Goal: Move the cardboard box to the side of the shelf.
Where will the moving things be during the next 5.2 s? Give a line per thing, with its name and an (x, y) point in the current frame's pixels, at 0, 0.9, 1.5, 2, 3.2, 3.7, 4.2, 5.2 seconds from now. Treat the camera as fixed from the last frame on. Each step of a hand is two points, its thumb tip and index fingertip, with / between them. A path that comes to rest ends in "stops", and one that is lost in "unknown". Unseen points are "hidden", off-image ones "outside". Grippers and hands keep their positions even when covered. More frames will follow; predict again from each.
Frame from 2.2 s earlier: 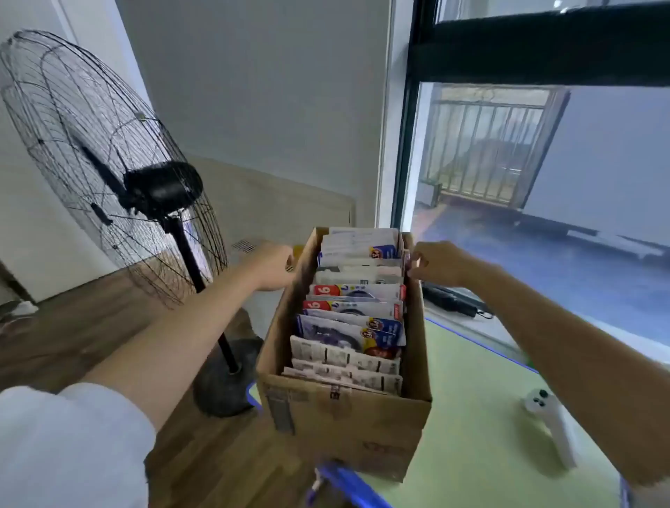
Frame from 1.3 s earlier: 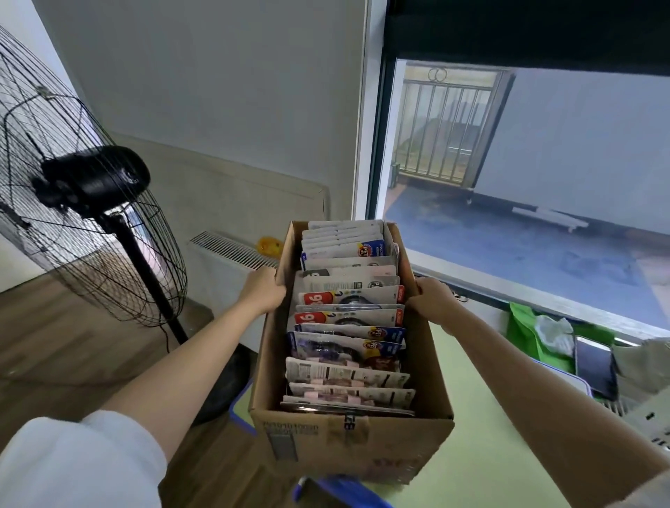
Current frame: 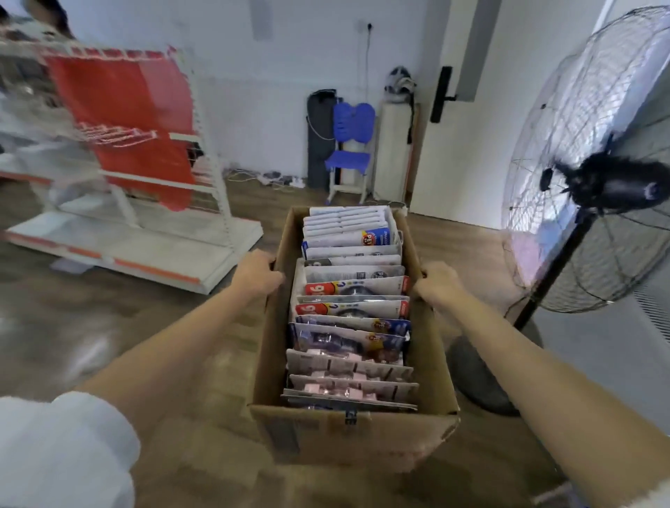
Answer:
open cardboard box of correction tapes: (352, 333) (24, 321) outside outside outside outside outside (45, 190)
left hand: (284, 277)/(282, 280) outside outside outside outside outside outside (57, 166)/(56, 164)
right hand: (417, 290)/(415, 291) (55, 251)/(54, 252) outside outside outside outside outside (49, 189)/(53, 191)

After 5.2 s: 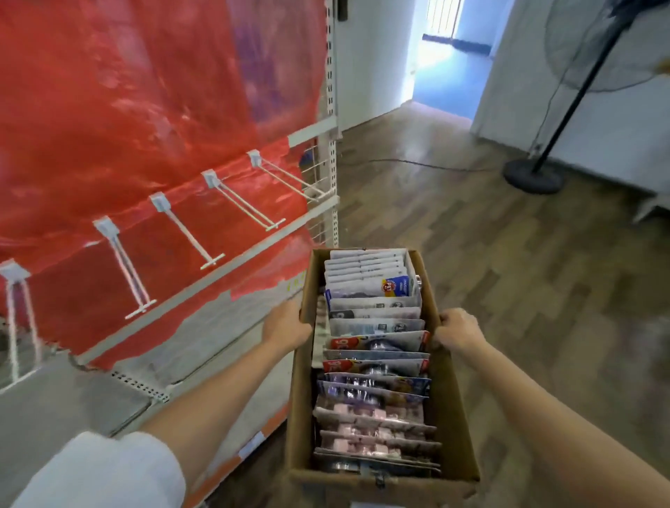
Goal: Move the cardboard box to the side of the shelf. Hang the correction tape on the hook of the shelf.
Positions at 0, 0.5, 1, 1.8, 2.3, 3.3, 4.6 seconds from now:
open cardboard box of correction tapes: (377, 372) (422, 332) (405, 345) (402, 340) (392, 342) stops
black correction tape pack marked 36: hidden hidden hidden hidden hidden (411, 308) (246, 204)
left hand: (302, 329)/(305, 325) (383, 307)/(388, 304) (382, 324)/(384, 320) (381, 324)/(380, 316) (389, 328)/(391, 321) (403, 283)/(400, 284) (253, 188)/(230, 160)
right hand: (433, 335)/(429, 333) (470, 347)/(465, 344) (438, 365)/(436, 361) (426, 358)/(436, 355) (421, 344)/(420, 338) (437, 303)/(431, 306) (259, 156)/(280, 167)

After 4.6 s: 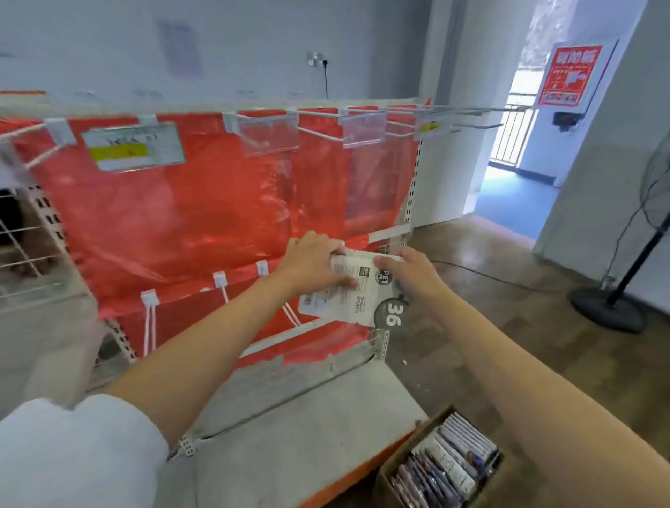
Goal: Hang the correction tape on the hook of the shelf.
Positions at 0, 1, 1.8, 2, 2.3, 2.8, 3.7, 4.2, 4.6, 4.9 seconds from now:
black correction tape pack marked 36: hidden (265, 321) (290, 321) (245, 342) (249, 350) (295, 318) (164, 285) (18, 239) (2, 236) outside
black correction tape pack marked 36: (351, 290) (199, 324) (238, 321) (231, 321) (216, 345) (204, 322) (73, 320) outside outside outside
left hand: (362, 280)/(346, 255) (186, 318)/(198, 315) (232, 318)/(204, 310) (231, 302)/(234, 312) (229, 330)/(252, 318) (197, 336)/(207, 322) (54, 339)/(72, 326) outside outside outside
right hand: (371, 258)/(382, 267) (283, 349)/(269, 324) (274, 352)/(252, 306) (251, 354)/(237, 305) (257, 336)/(252, 307) (278, 317)/(299, 293) (168, 290)/(189, 261) (47, 255)/(74, 223) (28, 253)/(59, 222) (28, 255)/(61, 227)

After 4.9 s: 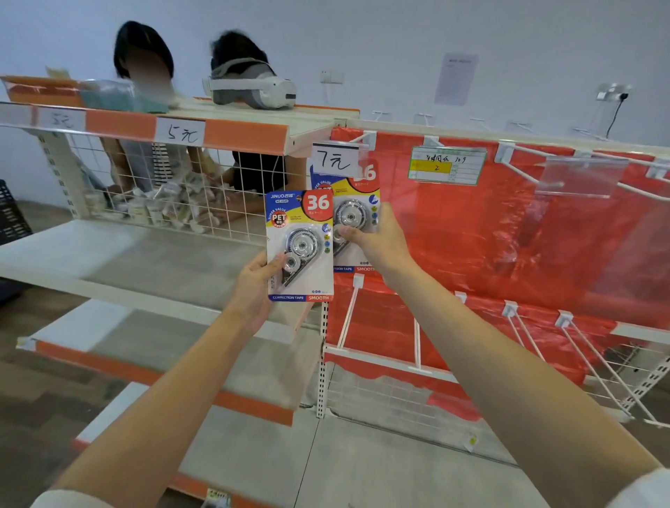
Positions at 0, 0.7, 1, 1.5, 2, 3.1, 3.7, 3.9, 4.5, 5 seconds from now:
black correction tape pack marked 36: (353, 214) (349, 218) (353, 218) (352, 212) (349, 204) (377, 176) (377, 176) hidden hidden hidden
black correction tape pack marked 36: (299, 245) (297, 234) (298, 232) (295, 232) (296, 232) (338, 241) (355, 233) (356, 219) (351, 209) (356, 201)
left hand: (285, 253)/(297, 246) (283, 242)/(295, 235) (284, 240)/(300, 235) (281, 238)/(294, 235) (284, 233)/(291, 230) (327, 243)/(331, 242) (348, 258)/(344, 253) (337, 274)/(332, 276) (325, 261)/(317, 266) (315, 257)/(313, 254)
right hand: (337, 224)/(358, 211) (338, 228)/(359, 215) (342, 226)/(364, 217) (342, 215)/(364, 210) (339, 216)/(355, 211) (377, 267)/(377, 251) (356, 241)/(368, 230) (353, 227)/(366, 219) (348, 214)/(359, 213) (351, 195)/(358, 199)

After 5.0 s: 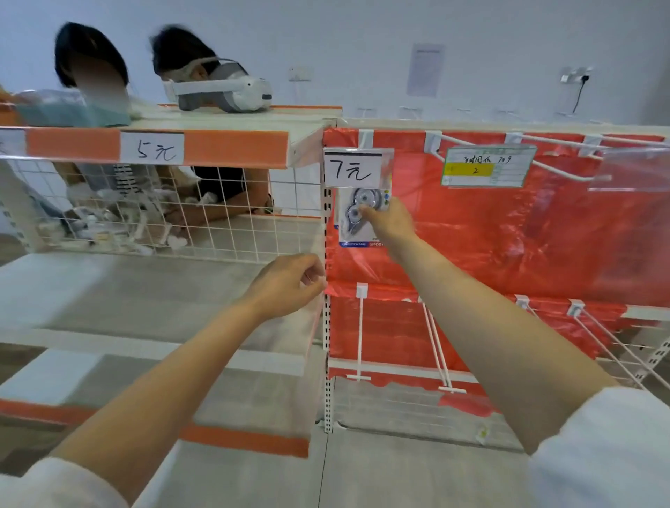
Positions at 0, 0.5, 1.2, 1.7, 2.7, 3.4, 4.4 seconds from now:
black correction tape pack marked 36: (363, 209) (368, 193) stops
left hand: (327, 279)/(323, 275) (368, 292)/(367, 287) (653, 415)/(638, 396) outside outside outside outside
right hand: (359, 205)/(366, 208) (400, 245)/(409, 238) outside outside outside outside outside

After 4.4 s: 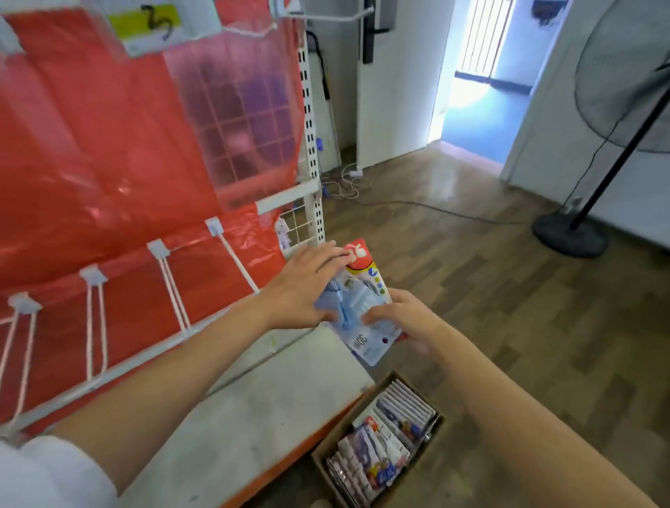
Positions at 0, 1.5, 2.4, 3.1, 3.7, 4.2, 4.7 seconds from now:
purple correction tape pack marked 36: (368, 278) outside outside outside outside stops
light blue 30m correction tape pack: (358, 319) outside outside outside outside (13, 243) (234, 171)
left hand: (341, 313)/(348, 254) outside outside outside outside outside/(12, 244) (235, 176)/(245, 187)
right hand: (361, 322)/(357, 308) outside outside outside outside (58, 266)/(38, 245) (231, 185)/(234, 175)

